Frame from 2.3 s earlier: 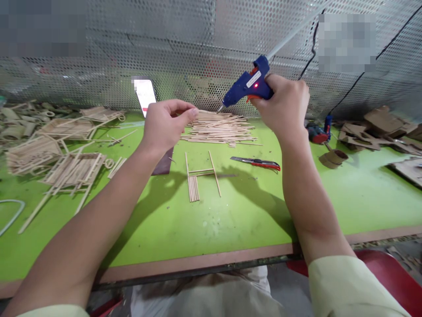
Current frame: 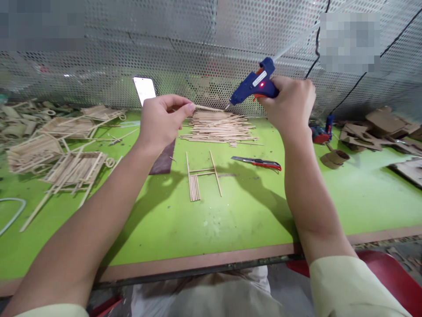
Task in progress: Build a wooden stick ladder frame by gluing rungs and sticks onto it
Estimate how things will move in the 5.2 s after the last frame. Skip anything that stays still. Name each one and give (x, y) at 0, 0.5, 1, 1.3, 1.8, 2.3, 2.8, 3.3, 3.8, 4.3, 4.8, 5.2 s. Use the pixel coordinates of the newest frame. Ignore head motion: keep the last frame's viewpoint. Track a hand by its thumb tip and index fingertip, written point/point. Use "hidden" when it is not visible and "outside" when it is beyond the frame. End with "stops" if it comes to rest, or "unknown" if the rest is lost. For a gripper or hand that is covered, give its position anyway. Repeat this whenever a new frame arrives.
blue hot glue gun: (256, 83) (267, 84) (270, 128) (278, 141) (286, 139) stops
short wooden stick: (208, 108) (204, 96) (129, 18) (182, 74) (196, 140) (202, 161) (204, 163) (206, 167) (207, 178) (204, 189) stops
left hand: (192, 108)/(194, 107) (186, 97)/(186, 98) (116, 28)/(125, 58) (177, 85)/(158, 86) (179, 139)/(173, 138) (192, 159)/(187, 164) (195, 165)/(191, 171) (204, 169)/(199, 178) (196, 166)/(193, 177) (207, 208)/(203, 172) (209, 197)/(206, 172) (210, 202)/(207, 172)
right hand: (258, 93)/(263, 97) (267, 97)/(269, 95) (276, 131)/(276, 126) (285, 136)/(278, 135) (281, 133)/(278, 124) (226, 169)/(225, 170) (210, 164)/(212, 165) (211, 161)/(213, 166) (207, 173)/(212, 179) (202, 188)/(208, 190) (200, 186)/(206, 188) (201, 185)/(206, 188)

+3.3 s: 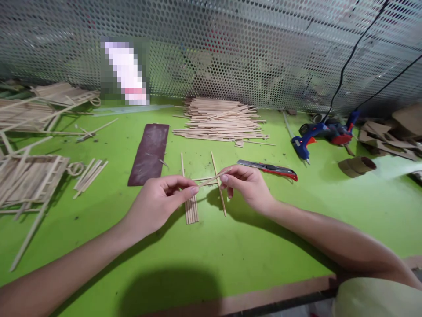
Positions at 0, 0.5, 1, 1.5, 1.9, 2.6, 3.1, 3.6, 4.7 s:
short wooden stick: (208, 182) (209, 196) (203, 207) (199, 206) stops
left hand: (206, 189)/(198, 194) (194, 184)/(190, 193) (208, 232)/(203, 180) (211, 220)/(207, 181) (211, 224)/(207, 180) (211, 225)/(207, 179) (211, 225)/(208, 180) (210, 222)/(207, 180) (205, 219)/(202, 181)
right hand: (216, 179)/(217, 181) (209, 191)/(216, 195) (202, 203)/(210, 209) (200, 200)/(207, 206) (200, 198)/(207, 206) (204, 200)/(206, 205) (202, 199)/(205, 205) (200, 199)/(207, 205) (210, 205)/(198, 202)

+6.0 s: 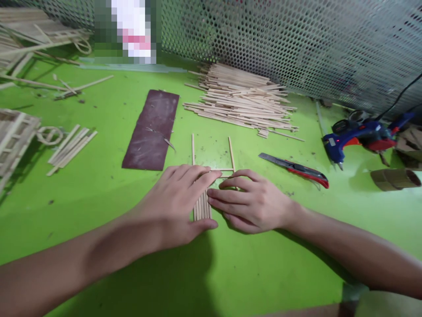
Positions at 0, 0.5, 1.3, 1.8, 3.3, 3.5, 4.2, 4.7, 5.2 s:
left hand: (223, 221)/(218, 175) (216, 219)/(213, 172) (219, 220)/(217, 174) (210, 218)/(214, 172) (212, 218)/(218, 175) (209, 215)/(216, 172) (215, 225)/(212, 162) (195, 198)/(183, 174) (198, 220)/(189, 184)
right hand: (224, 212)/(209, 204) (228, 214)/(211, 201) (225, 210)/(208, 200) (229, 225)/(212, 216) (224, 221)/(208, 206) (223, 220)/(208, 205) (230, 185)/(219, 180) (213, 225)/(207, 182) (211, 217)/(206, 179)

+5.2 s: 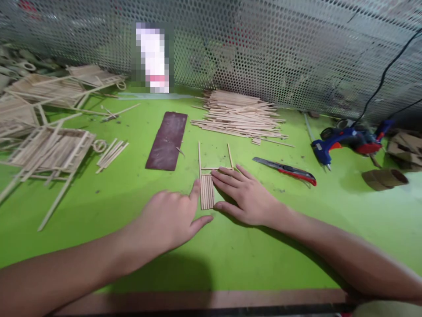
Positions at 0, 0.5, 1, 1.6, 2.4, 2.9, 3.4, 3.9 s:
left hand: (203, 213)/(195, 184) (213, 205)/(210, 191) (213, 203)/(213, 196) (216, 211)/(213, 171) (212, 204)/(212, 177) (217, 204)/(212, 174) (221, 205)/(214, 172) (218, 206)/(214, 172)
right hand: (212, 207)/(208, 178) (220, 192)/(210, 179) (221, 193)/(209, 181) (221, 193)/(210, 177) (223, 202)/(210, 196) (223, 200)/(210, 193) (223, 202)/(210, 195) (227, 192)/(216, 184)

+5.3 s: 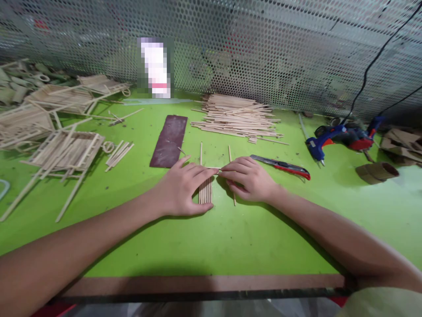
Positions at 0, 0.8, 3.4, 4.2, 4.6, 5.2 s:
left hand: (213, 207)/(218, 173) (211, 203)/(218, 177) (205, 178)/(212, 173) (207, 188)/(210, 170) (202, 169)/(205, 165) (200, 162)/(203, 163)

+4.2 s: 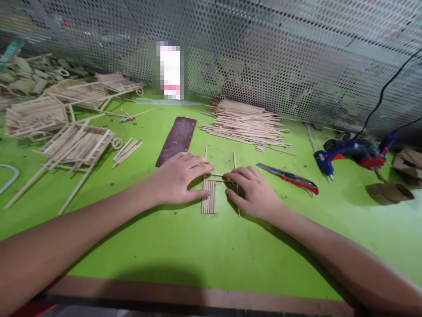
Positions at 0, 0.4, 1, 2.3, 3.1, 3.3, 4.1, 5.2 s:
short wooden stick: (215, 197) (215, 198) (213, 194) (219, 189) (201, 152) (202, 156) (211, 180) (215, 183)
wooden stick ladder frame: (218, 181) (220, 182) (218, 179) (225, 171) (189, 135) (191, 138) (217, 165) (222, 166)
left hand: (211, 193)/(215, 174) (208, 172)/(211, 169) (207, 166)/(209, 167) (216, 174)/(214, 173) (197, 152)/(200, 147) (201, 157)/(203, 153) (216, 178)/(210, 178) (215, 172)/(210, 184)
right hand: (227, 187)/(222, 179) (227, 184)/(226, 185) (224, 180)/(222, 181) (234, 171)/(231, 171) (240, 178)/(233, 175) (239, 178)/(231, 174) (237, 171)/(231, 170) (234, 171)/(233, 180)

